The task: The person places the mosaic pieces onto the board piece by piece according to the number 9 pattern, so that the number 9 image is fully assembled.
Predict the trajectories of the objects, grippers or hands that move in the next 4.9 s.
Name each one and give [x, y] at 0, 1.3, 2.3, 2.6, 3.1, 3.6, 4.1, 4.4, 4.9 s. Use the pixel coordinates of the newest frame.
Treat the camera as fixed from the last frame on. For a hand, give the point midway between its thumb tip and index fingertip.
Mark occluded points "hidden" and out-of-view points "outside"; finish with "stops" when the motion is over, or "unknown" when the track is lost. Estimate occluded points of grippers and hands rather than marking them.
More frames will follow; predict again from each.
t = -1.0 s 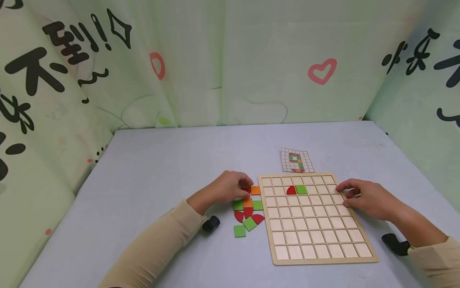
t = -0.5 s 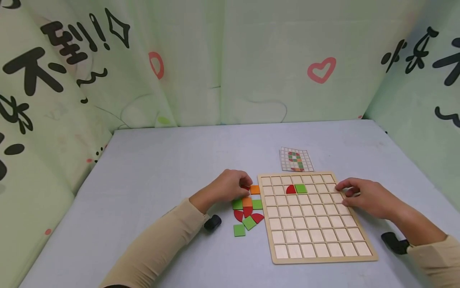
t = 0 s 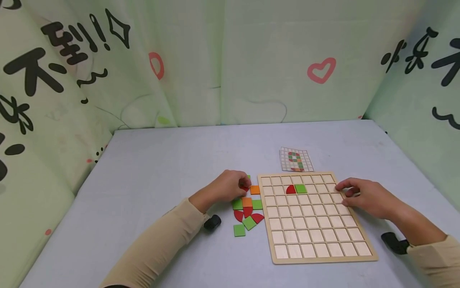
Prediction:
red quarter-circle tile: [245, 188] [242, 188] [241, 188] [240, 188] [251, 183] [273, 179] [288, 178] [294, 178] [302, 181]
left hand: [258, 190] [254, 188] [251, 187] [251, 187] [261, 182] [283, 179] [296, 178] [302, 177] [310, 180]

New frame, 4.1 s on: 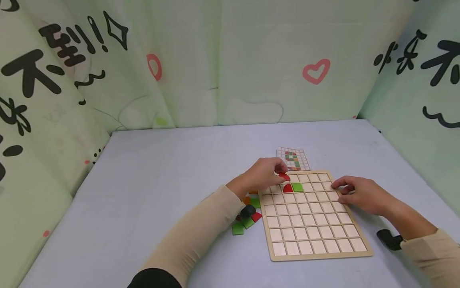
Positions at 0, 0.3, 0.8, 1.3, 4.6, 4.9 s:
red quarter-circle tile: [285, 177] [291, 177] [298, 180] [305, 181] [308, 187] [307, 187]
left hand: [293, 176] [299, 176] [307, 178] [312, 180] [315, 184] unknown

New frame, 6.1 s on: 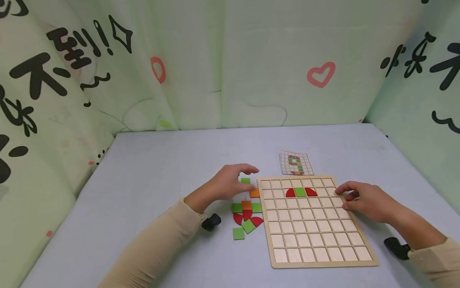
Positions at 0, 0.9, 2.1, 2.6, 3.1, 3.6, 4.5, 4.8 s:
left hand: [265, 179] [247, 194] [247, 206] [246, 205] [245, 204] [244, 203] stops

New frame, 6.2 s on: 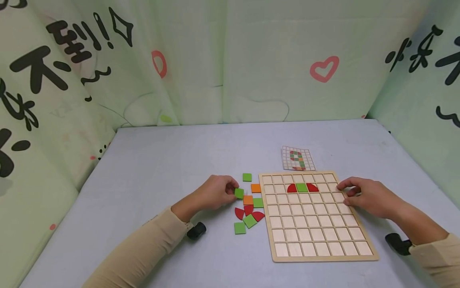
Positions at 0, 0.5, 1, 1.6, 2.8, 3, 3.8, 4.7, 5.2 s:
green square tile: [239, 194] [252, 189] [274, 188] [298, 192] [315, 191] [316, 193] [317, 196] stops
left hand: [247, 193] [259, 189] [280, 188] [302, 191] [322, 191] [322, 192] [323, 195] stops

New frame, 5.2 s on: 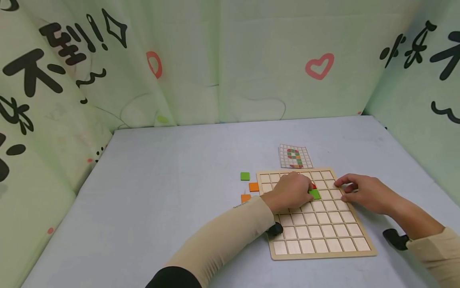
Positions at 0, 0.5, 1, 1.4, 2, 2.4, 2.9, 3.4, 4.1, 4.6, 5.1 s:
left hand: [319, 194] [320, 192] [320, 192] [320, 192] [303, 185] [288, 181] [266, 180] [255, 175] stops

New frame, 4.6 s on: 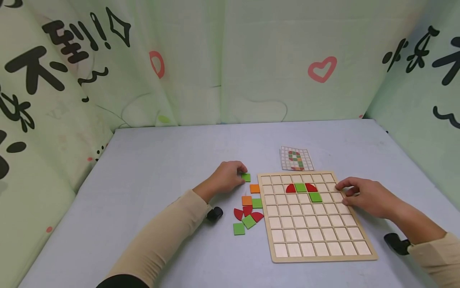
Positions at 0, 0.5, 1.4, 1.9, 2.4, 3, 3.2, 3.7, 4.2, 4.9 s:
green square tile: [246, 178] [246, 177] [252, 175] [264, 180] [272, 185] [278, 189] [280, 191] [286, 195] [291, 199] [291, 200]
left hand: [254, 177] [254, 177] [260, 175] [272, 179] [280, 184] [286, 188] [287, 190] [294, 194] [298, 197] [299, 198]

